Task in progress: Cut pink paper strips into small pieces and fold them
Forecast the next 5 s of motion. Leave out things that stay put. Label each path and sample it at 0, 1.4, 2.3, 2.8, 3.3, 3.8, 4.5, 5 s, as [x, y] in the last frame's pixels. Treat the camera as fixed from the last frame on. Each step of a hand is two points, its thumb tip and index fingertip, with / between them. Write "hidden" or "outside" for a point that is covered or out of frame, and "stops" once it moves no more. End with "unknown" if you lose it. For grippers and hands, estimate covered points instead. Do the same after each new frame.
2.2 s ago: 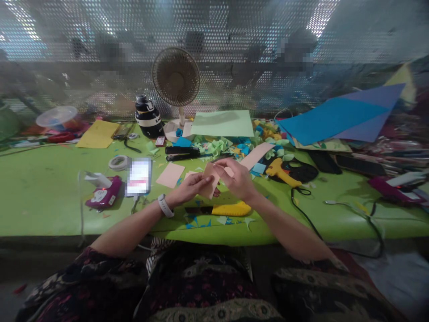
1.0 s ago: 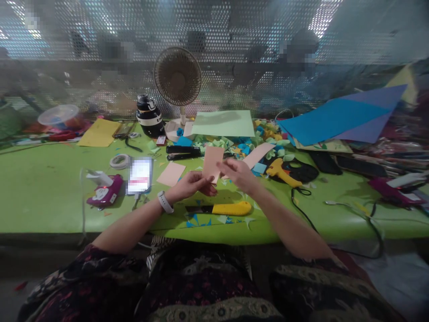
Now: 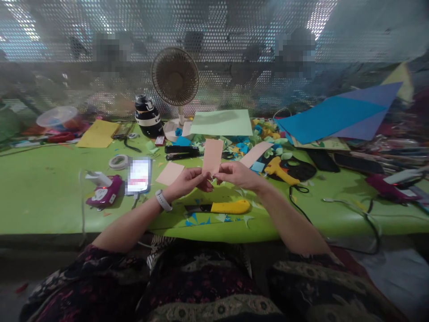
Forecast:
yellow utility knife: [221, 207] [221, 207] [221, 207] [220, 197] [234, 162] [238, 172] [236, 177] [232, 179]
pink paper piece: [212, 157] [209, 161] [197, 158] [190, 152] [190, 152] [190, 151] [190, 151] hidden
left hand: [211, 174]/[211, 180] [211, 176]/[210, 182] [199, 157]/[198, 163] [190, 151]/[189, 157] stops
right hand: [213, 177]/[214, 179] [212, 182]/[214, 183] [215, 184]/[214, 185] [224, 205]/[218, 198] [234, 167]/[227, 157] [230, 166]/[223, 165] [223, 173]/[216, 170] [219, 176]/[211, 173]

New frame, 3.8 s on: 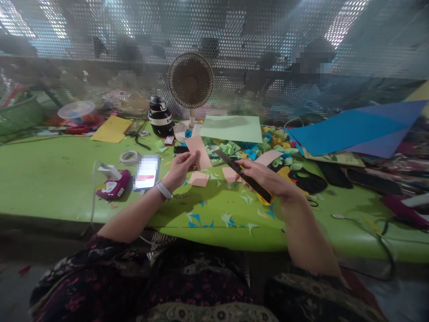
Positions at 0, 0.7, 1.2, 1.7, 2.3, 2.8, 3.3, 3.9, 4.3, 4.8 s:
yellow utility knife: [247, 178] [244, 183] [240, 185] [236, 187] [226, 188] [219, 204] stops
pink paper piece: [199, 153] [200, 153] hidden hidden [206, 161] [207, 165] [213, 170] [221, 169] [213, 167] [216, 168]
right hand: [239, 171]/[231, 169] [231, 178]/[223, 174] [226, 180]/[218, 176] [222, 184]/[216, 181] [217, 190]/[213, 191] [215, 206]/[213, 200] [223, 175]/[215, 171] [227, 171]/[220, 167] [218, 178]/[214, 178] [218, 172]/[222, 177]

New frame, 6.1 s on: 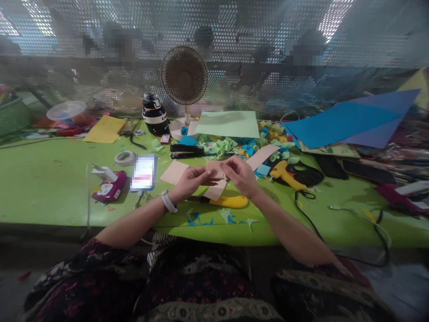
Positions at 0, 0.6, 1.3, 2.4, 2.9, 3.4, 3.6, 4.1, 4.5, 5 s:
yellow utility knife: [219, 202] [219, 202] [219, 202] [219, 202] [219, 201] [220, 198] [228, 190] [244, 159] [243, 161] [242, 162]
pink paper piece: [214, 170] [214, 172] [219, 162] [212, 169] [205, 162] [200, 159] stops
left hand: [215, 172]/[217, 175] [219, 179]/[217, 184] [210, 171]/[209, 175] [209, 167]/[208, 172] [203, 158]/[198, 161] [200, 156]/[197, 157] [201, 158]/[198, 154] [200, 156]/[197, 160] [200, 157]/[197, 163] [201, 159]/[197, 164]
right hand: [218, 165]/[225, 170] [217, 167]/[223, 173] [219, 166]/[226, 174] [215, 178]/[219, 179] [229, 205]/[221, 198] [226, 200]/[221, 200] [234, 196]/[229, 193] [241, 169]/[248, 170] stops

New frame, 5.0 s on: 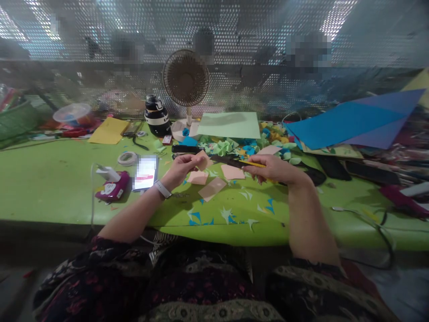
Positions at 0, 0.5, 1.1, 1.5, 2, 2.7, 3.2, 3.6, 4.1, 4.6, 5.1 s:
yellow utility knife: [243, 163] [242, 165] [238, 169] [237, 172] [235, 175] [224, 194] [225, 215] stops
pink paper piece: [201, 161] [202, 162] [204, 166] [204, 169] [205, 169] [199, 163] [197, 177] [198, 180] [198, 180] [198, 180] hidden
pink paper piece: [212, 189] [212, 189] [212, 189] [212, 189] [212, 189] [212, 189] [212, 189] [209, 189] [215, 177] [209, 171] [210, 169]
left hand: [202, 159]/[198, 164] [203, 160]/[200, 165] [204, 162]/[203, 166] [206, 165]/[206, 168] [208, 165]/[207, 169] [204, 161]/[198, 167] [201, 175]/[195, 166] [202, 166]/[199, 162] [208, 168]/[204, 170] [208, 163]/[206, 167] [208, 164]/[211, 169]
right hand: [242, 171]/[249, 173] [240, 172]/[248, 175] [235, 176]/[238, 177] [232, 178]/[231, 175] [230, 180]/[238, 182] [222, 201]/[230, 202] [212, 195]/[218, 191] [213, 187]/[218, 186] [214, 177]/[218, 175] [219, 169]/[215, 169] [215, 171]/[216, 175]

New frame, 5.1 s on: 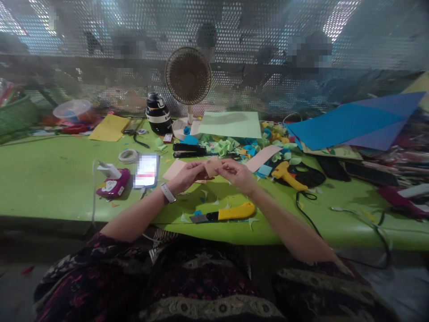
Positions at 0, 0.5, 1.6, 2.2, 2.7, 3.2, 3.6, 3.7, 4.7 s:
pink paper piece: [212, 167] [214, 167] [218, 172] [214, 169] [214, 168] [212, 167] [215, 165] [221, 158] [205, 155]
left hand: [210, 163]/[212, 168] [216, 172]/[218, 174] [218, 174]/[216, 180] [218, 175]/[215, 180] [217, 176]/[214, 182] [216, 175]/[214, 180] [214, 174]/[212, 177] [211, 170]/[210, 173] [204, 157]/[197, 161]
right hand: [216, 169]/[217, 174] [215, 170]/[219, 175] [218, 166]/[220, 168] [214, 168]/[223, 176] [214, 173]/[221, 178] [219, 174]/[220, 178] [223, 171]/[222, 174] [227, 167]/[227, 169] [226, 220]/[215, 212]

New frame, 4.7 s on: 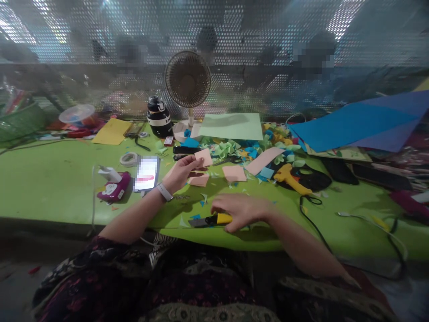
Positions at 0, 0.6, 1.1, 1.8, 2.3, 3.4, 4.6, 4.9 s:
yellow utility knife: [223, 219] [245, 179] [247, 182] [246, 184] [241, 183] [239, 186] stops
pink paper piece: [203, 158] [202, 156] [203, 159] [204, 159] [209, 165] [213, 173] stops
left hand: [204, 160]/[197, 164] [201, 158]/[195, 163] [203, 160]/[198, 164] [204, 161]/[198, 164] [208, 166]/[204, 170] [212, 173]/[207, 178] stops
right hand: [226, 225]/[215, 216] [237, 173]/[226, 169] [228, 174]/[227, 178] [228, 175]/[224, 178] [225, 179]/[222, 181] [222, 185]/[226, 190] [223, 187]/[222, 192] [220, 188]/[221, 193]

